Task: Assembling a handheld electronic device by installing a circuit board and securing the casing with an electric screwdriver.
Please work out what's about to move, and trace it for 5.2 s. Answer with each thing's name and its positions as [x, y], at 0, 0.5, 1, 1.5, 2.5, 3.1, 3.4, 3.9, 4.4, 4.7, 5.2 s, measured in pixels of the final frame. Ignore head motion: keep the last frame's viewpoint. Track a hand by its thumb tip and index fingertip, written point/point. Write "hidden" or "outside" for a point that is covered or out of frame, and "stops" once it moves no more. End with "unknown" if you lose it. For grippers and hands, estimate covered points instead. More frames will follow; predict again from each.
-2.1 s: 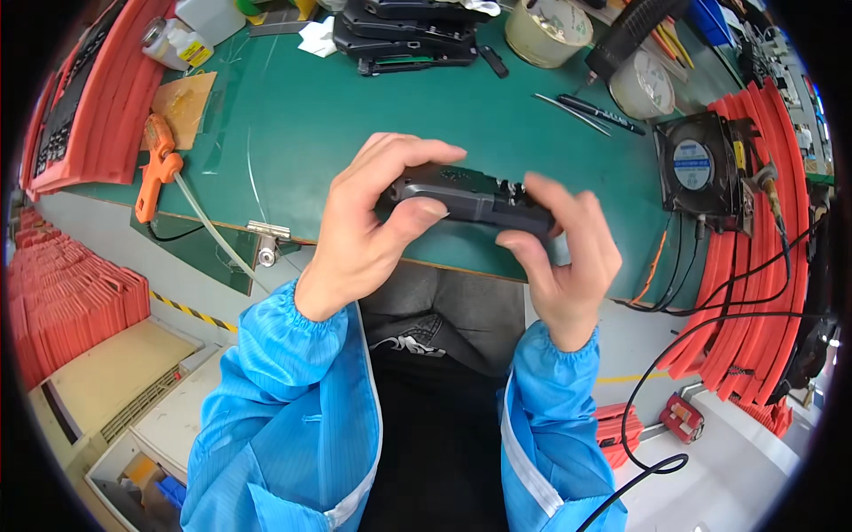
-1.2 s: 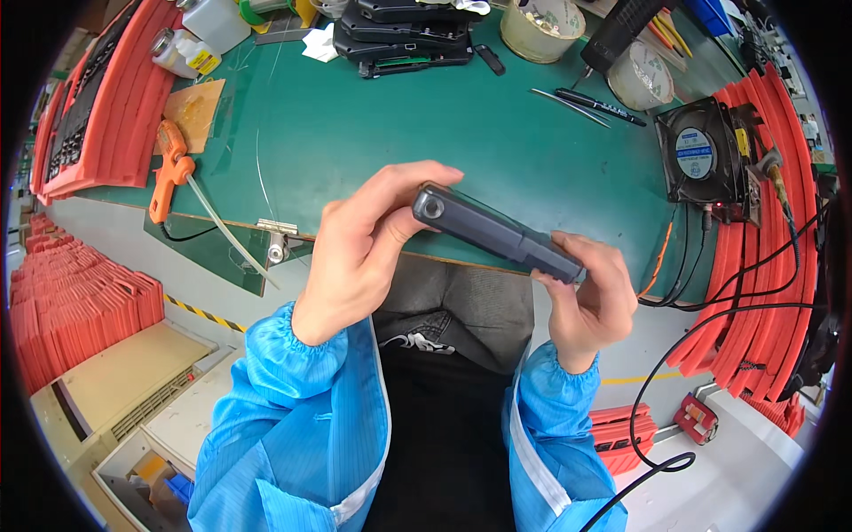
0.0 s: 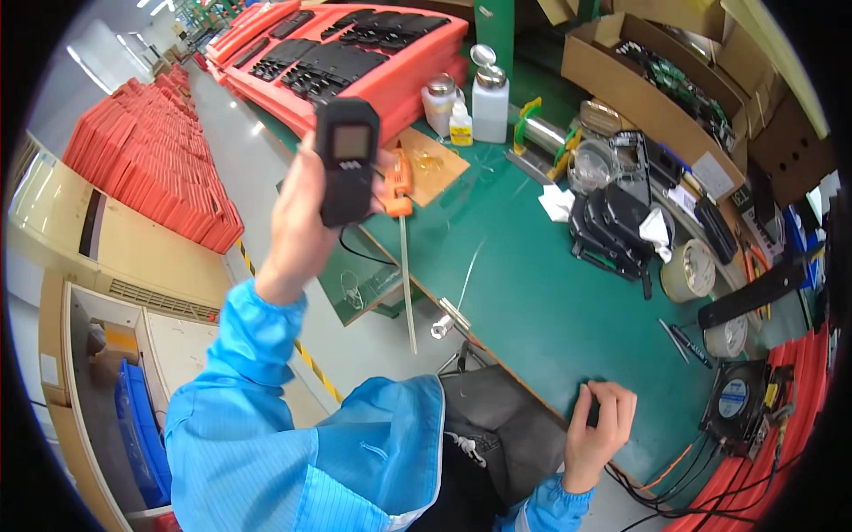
black handheld device with screen: [346, 160] [303, 22] [331, 25] hidden hidden hidden hidden hidden hidden hidden hidden
black handheld device with green circuit board: hidden hidden hidden hidden outside [489, 242] [591, 390] stops
black electric screwdriver: [754, 293] [754, 293] [754, 293] [754, 293] [754, 293] [774, 302] [771, 426] [737, 449] [729, 427] [723, 427] [721, 429]
left hand: [317, 145]/[357, 123] [312, 26]/[304, 21] [341, 21]/[335, 20] [284, 38]/[279, 32] outside [503, 284]/[484, 159] [585, 428]/[602, 345] [575, 407]/[614, 370] [567, 408]/[607, 368] stops
right hand: [587, 393]/[594, 390] [592, 399]/[595, 395] [592, 398]/[595, 394] [591, 405]/[595, 398] [591, 400]/[595, 395] [755, 280]/[779, 290] [778, 410]/[788, 373] [740, 472]/[750, 399] [714, 395]/[736, 378] [691, 392]/[721, 377] [702, 392]/[730, 378]

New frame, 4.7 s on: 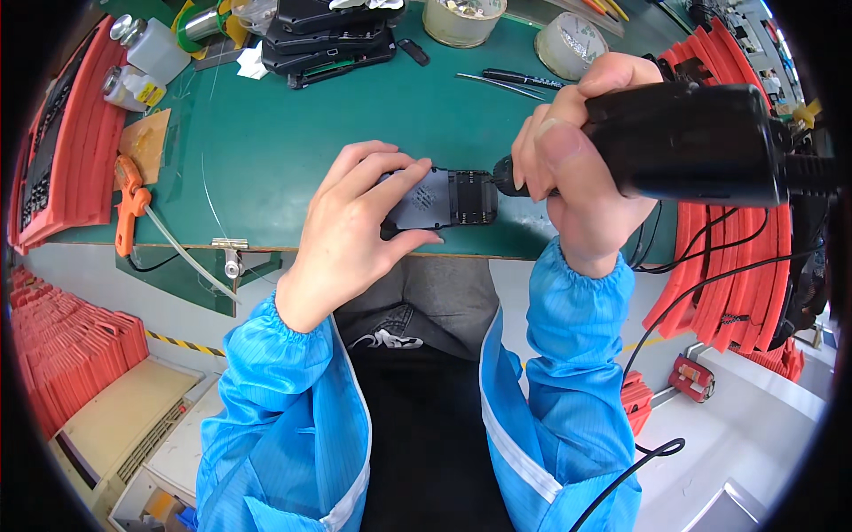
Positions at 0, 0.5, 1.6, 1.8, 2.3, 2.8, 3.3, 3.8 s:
black electric screwdriver: [646, 146] [646, 150] [651, 207] [649, 215] [652, 226] [622, 202] [590, 120] [598, 126]
left hand: [425, 239]/[426, 166] [428, 241]/[430, 164] [405, 216]/[395, 147] [425, 237]/[422, 164] [425, 239]/[427, 163] [417, 206]/[411, 188] [426, 239]/[419, 163] [424, 242]/[419, 173]
right hand: [541, 120]/[579, 74] [558, 109]/[595, 67] [617, 184]/[634, 116] [611, 195]/[635, 130] [584, 191]/[628, 131] [646, 212]/[644, 83] [515, 76]/[531, 12] [480, 66]/[503, 20]

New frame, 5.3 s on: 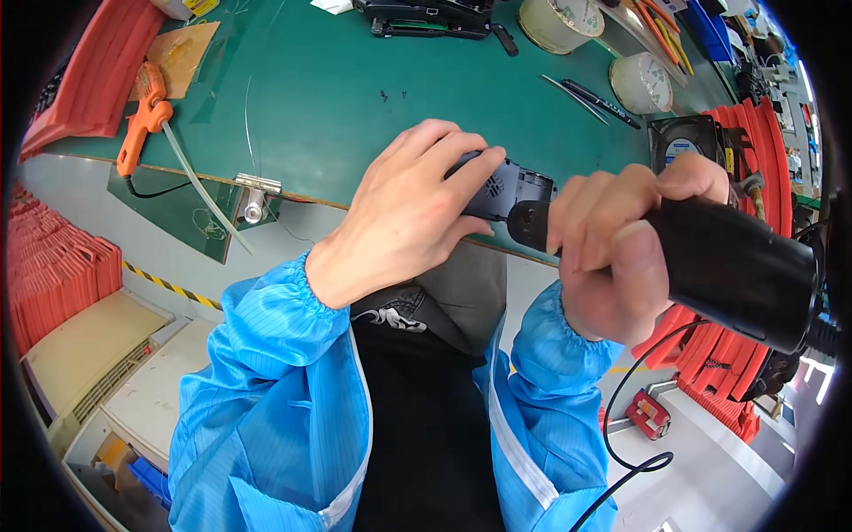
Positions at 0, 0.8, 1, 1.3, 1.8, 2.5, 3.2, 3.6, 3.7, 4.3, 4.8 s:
black handheld device with green circuit board: [501, 189] [499, 190] [509, 192] [509, 192] [494, 188] [482, 186] [482, 186] [476, 178] [474, 178] [480, 175] [489, 178]
black electric screwdriver: [666, 255] [665, 263] [678, 266] [677, 191] [647, 115] [673, 132] [651, 217] [641, 231] [641, 230] [638, 229] [627, 237]
left hand: [467, 224]/[496, 157] [467, 224]/[501, 158] [482, 225]/[500, 183] [396, 128]/[392, 113] [461, 228]/[477, 178] [445, 186]/[441, 159] [452, 212]/[481, 149] [457, 216]/[485, 159] [456, 214]/[483, 157] [457, 214]/[484, 158] [462, 217]/[488, 164]
right hand: [637, 231]/[669, 158] [621, 206]/[667, 162] [690, 236]/[717, 162] [684, 157]/[694, 65] [575, 53]/[607, 21] [604, 49]/[629, 25] [592, 154]/[632, 91] [536, 172]/[603, 117] [532, 172]/[601, 117] [528, 169]/[600, 112] [541, 159]/[610, 112]

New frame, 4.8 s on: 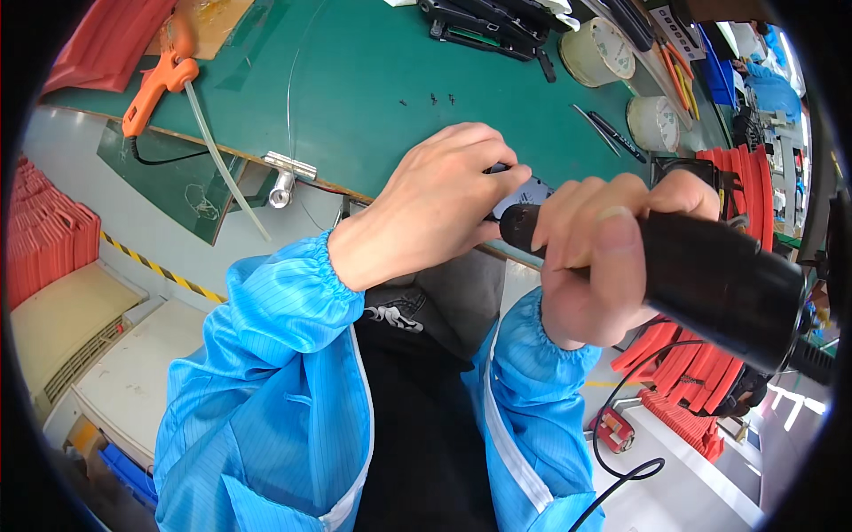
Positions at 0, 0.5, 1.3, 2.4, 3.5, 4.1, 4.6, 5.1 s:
black handheld device with green circuit board: [519, 194] [521, 201] [521, 201] [485, 179] [521, 210] stops
black device back cover: hidden hidden hidden hidden [546, 179] [537, 153] stops
black electric screwdriver: [659, 266] [675, 287] [706, 92] [661, 98] [661, 98] [661, 98] [659, 85] [710, 259]
left hand: [485, 226]/[520, 181] [479, 232]/[500, 201] [475, 221]/[509, 171] [500, 234]/[497, 152] [477, 210]/[487, 152] [473, 224]/[499, 173] [483, 228]/[508, 166] [484, 229]/[510, 168]
right hand: [610, 198]/[661, 170] [681, 259]/[712, 188] [671, 60]/[700, 73] [494, 271]/[516, 241] [566, 229]/[580, 214] [597, 176]/[611, 156] [700, 66]/[721, 72] [778, 372]/[780, 259]

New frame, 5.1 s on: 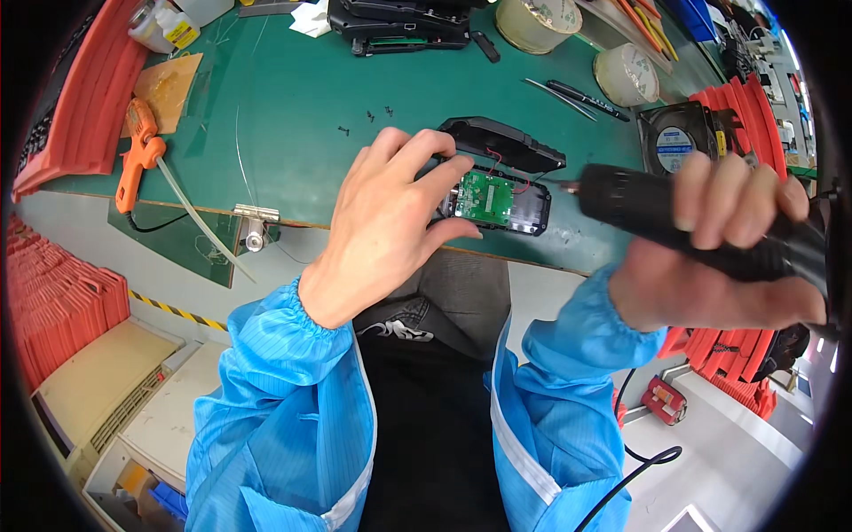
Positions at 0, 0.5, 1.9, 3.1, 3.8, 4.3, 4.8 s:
black electric screwdriver: [699, 219] [637, 156] [651, 194] [664, 187] [660, 240] stops
left hand: [458, 231]/[467, 164] [458, 233]/[461, 164] [460, 211]/[459, 175] [464, 226]/[470, 163] [403, 155]/[403, 133] [467, 234]/[475, 164] [467, 230]/[478, 162]
right hand: [807, 348]/[792, 201] [629, 124]/[627, 49] [688, 147]/[671, 56] [617, 123]/[643, 93] [660, 215]/[678, 139] [648, 216]/[668, 137] [618, 172]/[653, 144]

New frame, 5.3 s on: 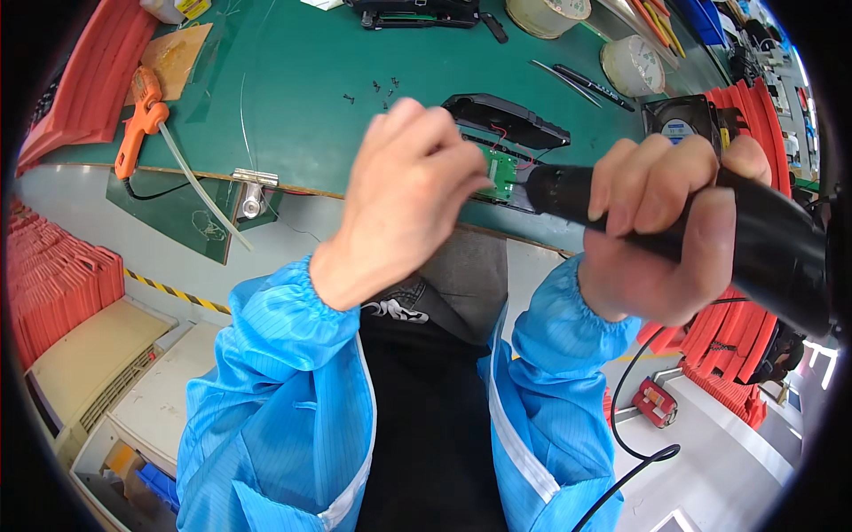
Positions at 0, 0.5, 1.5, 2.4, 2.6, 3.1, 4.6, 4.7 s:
black electric screwdriver: [686, 226] [673, 160] [681, 169] [667, 220] [663, 221] [667, 227] outside outside
left hand: [466, 184]/[472, 156] [457, 182]/[460, 131] [478, 191]/[484, 143] [465, 204]/[472, 136] [466, 204]/[474, 136] [464, 201]/[474, 138] [441, 225]/[461, 192] [442, 225]/[462, 192]
right hand: [715, 202]/[728, 120] [671, 122]/[681, 80] [676, 118]/[687, 75] [669, 193]/[686, 133] [664, 193]/[682, 132] [645, 173]/[679, 139] [508, 196]/[517, 169] [508, 206]/[510, 174]

